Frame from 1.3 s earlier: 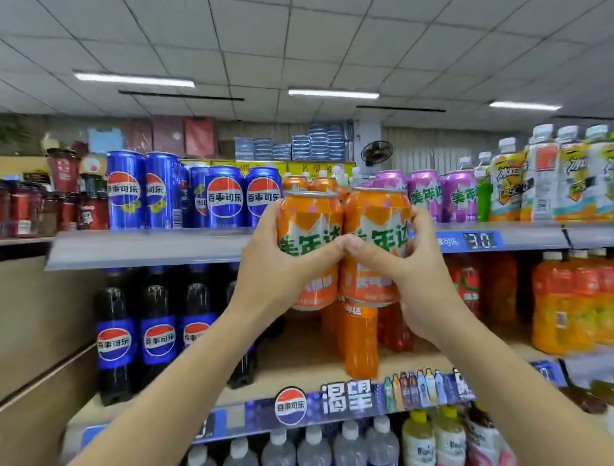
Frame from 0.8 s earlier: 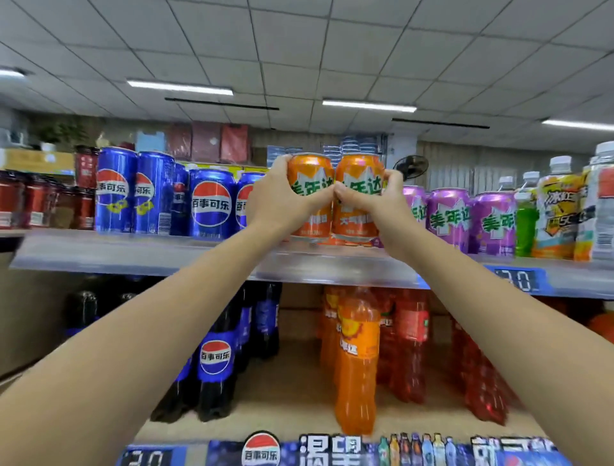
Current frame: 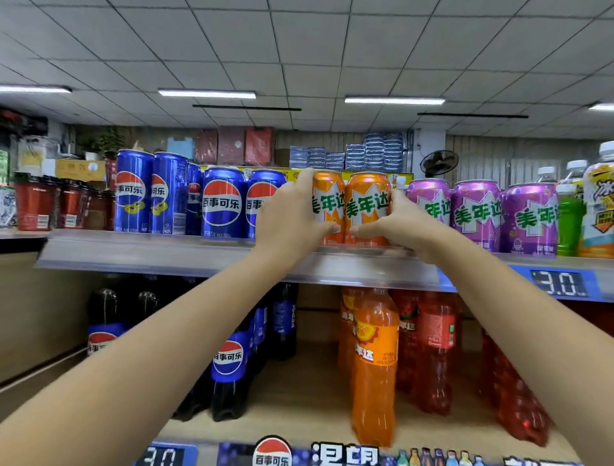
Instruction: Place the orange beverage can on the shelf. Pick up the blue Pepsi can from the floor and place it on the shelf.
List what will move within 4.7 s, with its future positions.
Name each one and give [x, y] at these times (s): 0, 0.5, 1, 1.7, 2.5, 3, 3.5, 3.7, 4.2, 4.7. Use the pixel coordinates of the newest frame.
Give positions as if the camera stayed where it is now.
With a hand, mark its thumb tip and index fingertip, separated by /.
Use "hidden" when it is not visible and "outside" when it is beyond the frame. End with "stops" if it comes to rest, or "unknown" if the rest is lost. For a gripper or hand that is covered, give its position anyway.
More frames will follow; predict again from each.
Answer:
orange Mirinda can: [323, 207] [314, 209] [311, 213] hidden hidden hidden hidden hidden hidden hidden
orange Mirinda can: [367, 208] [356, 210] [355, 214] hidden hidden hidden hidden hidden hidden hidden
left hand: [340, 220]/[312, 168] [326, 219]/[300, 188] [337, 280]/[340, 262] outside unknown
right hand: [349, 231]/[379, 195] [336, 228]/[376, 204] [377, 257]/[380, 258] unknown

